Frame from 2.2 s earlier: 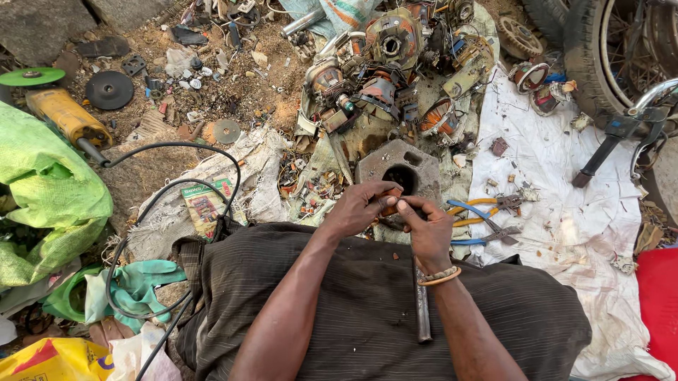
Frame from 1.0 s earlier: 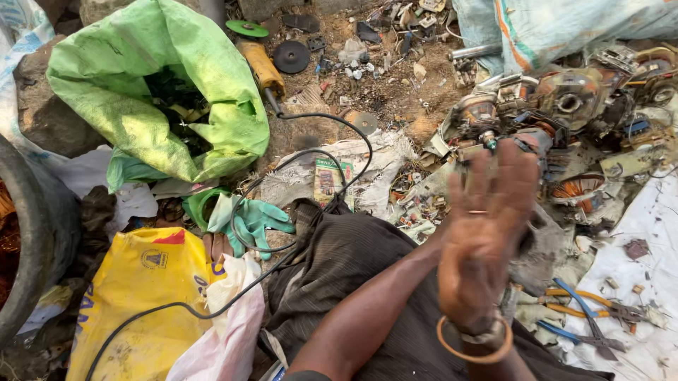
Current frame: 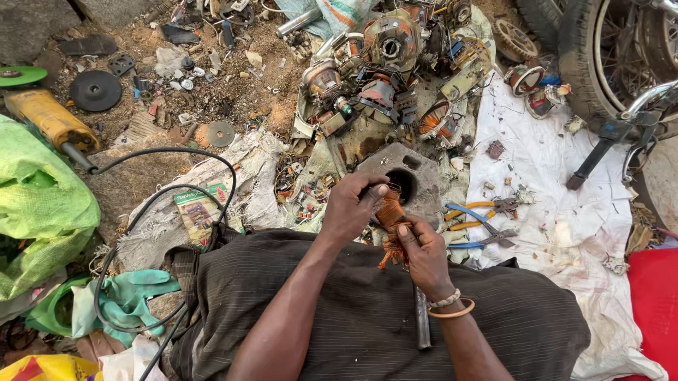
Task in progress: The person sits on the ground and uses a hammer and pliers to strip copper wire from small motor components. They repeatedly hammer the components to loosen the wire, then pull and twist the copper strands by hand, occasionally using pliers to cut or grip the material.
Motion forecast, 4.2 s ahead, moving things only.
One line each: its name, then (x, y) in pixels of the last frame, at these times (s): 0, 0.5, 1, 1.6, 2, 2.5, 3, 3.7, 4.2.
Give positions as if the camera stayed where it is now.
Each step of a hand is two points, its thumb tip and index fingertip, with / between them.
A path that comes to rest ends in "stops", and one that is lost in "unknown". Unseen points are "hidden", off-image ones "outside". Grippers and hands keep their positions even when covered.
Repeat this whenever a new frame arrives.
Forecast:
copper wire coil on a dark core piece: (391, 219) (391, 226) (396, 219) (400, 212) (403, 218) (399, 227) (398, 228) (404, 215) (404, 217)
left hand: (385, 187)/(384, 179) (390, 198)/(395, 183) (385, 185)/(388, 178) (398, 204)/(399, 202) (388, 190)/(389, 193) (391, 198)/(393, 190) (395, 196)/(393, 195) (395, 205)/(396, 196) (399, 207)/(396, 202)
right hand: (400, 225)/(396, 214) (398, 212)/(396, 200) (402, 217)/(404, 202) (411, 212)/(413, 198) (418, 215)/(418, 204) (412, 223)/(406, 212) (399, 223)/(398, 212) (405, 216)/(411, 204) (407, 211)/(411, 198)

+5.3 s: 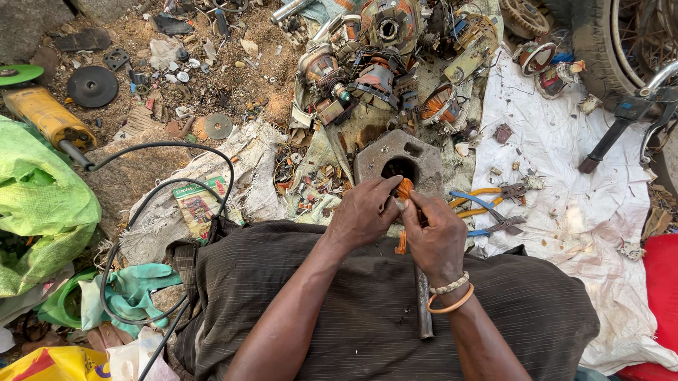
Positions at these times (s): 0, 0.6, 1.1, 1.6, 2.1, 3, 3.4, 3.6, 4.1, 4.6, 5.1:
copper wire coil on a dark core piece: (404, 201) (409, 216) (392, 192) (395, 199) (398, 202) (385, 221) (394, 205) (403, 194) (391, 217) (390, 204) (383, 195)
left hand: (392, 198)/(395, 175) (119, 165)/(117, 151) (360, 181)/(354, 172) (384, 189)/(385, 187) (389, 199)/(386, 188) (382, 193)/(378, 169) (392, 203)/(380, 192) (399, 209)/(392, 193) (384, 190)/(381, 185) (394, 202)/(377, 172) (392, 193)/(381, 172)
right hand: (407, 202)/(411, 191) (419, 199)/(422, 188) (402, 202)/(409, 180) (408, 210)/(409, 196) (408, 214)/(412, 198) (398, 221)/(395, 210) (411, 213)/(409, 201) (415, 211)/(414, 199) (407, 217)/(400, 208) (395, 220)/(398, 202) (391, 219)/(397, 205)

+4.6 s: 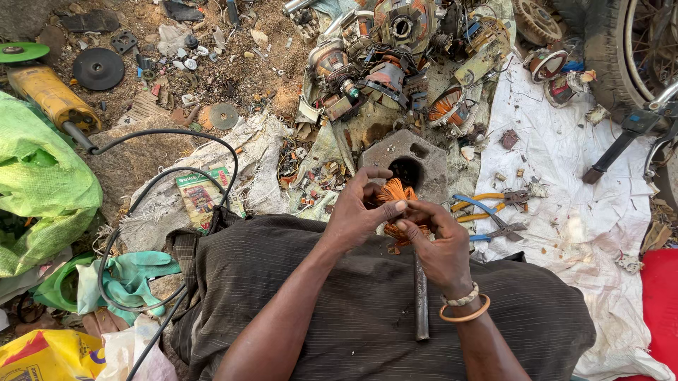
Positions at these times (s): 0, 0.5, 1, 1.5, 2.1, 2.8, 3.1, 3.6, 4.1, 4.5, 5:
copper wire coil on a dark core piece: (398, 208) (393, 200) (388, 201) (397, 199) (396, 200) (396, 211) (395, 212) (394, 212) (387, 200) (390, 207) (395, 195)
left hand: (404, 207)/(387, 176) (402, 198)/(392, 176) (389, 190)/(372, 168) (390, 201)/(396, 164) (401, 209)/(397, 200) (391, 197)/(392, 196) (394, 198)/(393, 198) (393, 197)/(391, 198) (382, 184)/(386, 186) (391, 190)/(393, 188) (394, 196)/(391, 192)
right hand: (402, 225)/(407, 207) (399, 224)/(406, 210) (396, 226)/(403, 216) (400, 221)/(408, 211) (414, 215)/(416, 200) (409, 216)/(419, 201) (408, 213)/(416, 200) (407, 212)/(412, 205) (382, 228)/(387, 222) (398, 212)/(418, 184) (397, 205)/(403, 199)

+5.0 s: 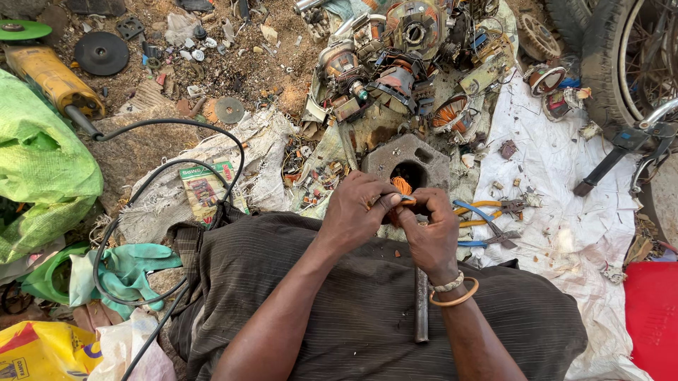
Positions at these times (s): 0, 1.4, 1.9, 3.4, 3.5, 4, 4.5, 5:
copper wire coil on a dark core piece: (399, 197) (390, 196) (376, 194) (379, 184) (381, 181) (379, 194) (387, 186) (380, 210)
left hand: (398, 198)/(396, 194) (390, 180)/(388, 179) (373, 171)/(375, 176) (369, 173)/(371, 178) (372, 176)/(373, 179) (361, 165)/(364, 169) (382, 181)/(381, 183) (368, 173)/(369, 177)
right hand: (400, 207)/(406, 201) (435, 220)/(436, 212) (397, 212)/(399, 208) (387, 214)/(399, 197) (386, 204)/(394, 188) (419, 225)/(419, 223) (396, 206)/(408, 190) (396, 228)/(399, 228)

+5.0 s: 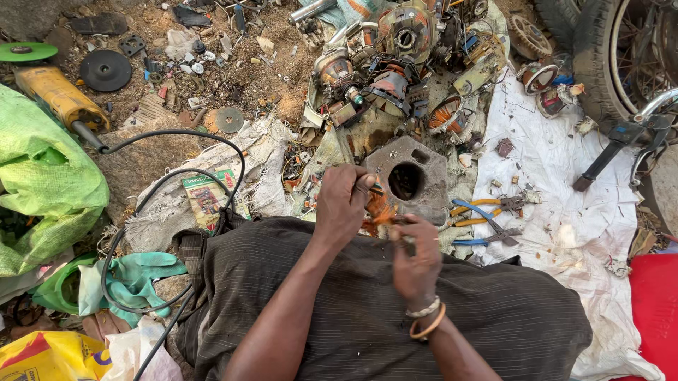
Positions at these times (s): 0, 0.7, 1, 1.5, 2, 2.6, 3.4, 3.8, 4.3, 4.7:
copper wire coil on a dark core piece: (378, 207) (391, 215) (395, 202) (391, 203) (396, 220) (402, 217) (397, 235) (393, 237) (407, 218) (410, 219)
left hand: (366, 171)/(366, 175) (394, 203)/(397, 192) (399, 206)/(395, 202) (391, 206)/(397, 186) (398, 217)/(397, 216) (393, 211)/(385, 206) (413, 222)/(414, 201) (412, 229)/(413, 199) (421, 231)/(413, 206) (414, 219)/(418, 205)
right hand: (395, 225)/(398, 224) (414, 207)/(413, 197) (417, 209)/(416, 199) (418, 212)/(415, 201) (416, 221)/(410, 209) (435, 216)/(434, 205) (426, 224)/(421, 209) (421, 228)/(416, 210) (432, 213)/(435, 206) (434, 212)/(439, 197)

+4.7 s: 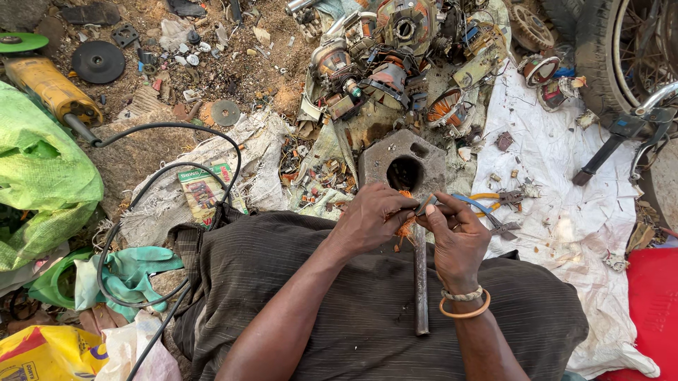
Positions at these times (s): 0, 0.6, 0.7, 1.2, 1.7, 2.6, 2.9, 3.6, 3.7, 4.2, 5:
copper wire coil on a dark core piece: (407, 216) (401, 201) (401, 199) (397, 233) (406, 229) (396, 212) (401, 208) (406, 226) (404, 226) (403, 211) (408, 220)
left hand: (411, 216)/(415, 203) (394, 191)/(396, 185) (386, 183)/(391, 175) (416, 218)/(415, 207) (406, 217)/(417, 201) (393, 202)/(377, 207) (392, 213)/(379, 214) (412, 212)/(416, 202) (412, 213)/(416, 204) (383, 184)/(385, 183) (414, 214)/(415, 202)
right hand: (431, 209)/(436, 194) (433, 212)/(442, 202) (437, 212)/(445, 202) (432, 213)/(437, 197) (428, 215)/(436, 197) (428, 219)/(435, 209) (427, 216)/(434, 207) (424, 216)/(433, 203) (423, 216)/(433, 202) (447, 207)/(441, 197) (436, 220)/(432, 202)

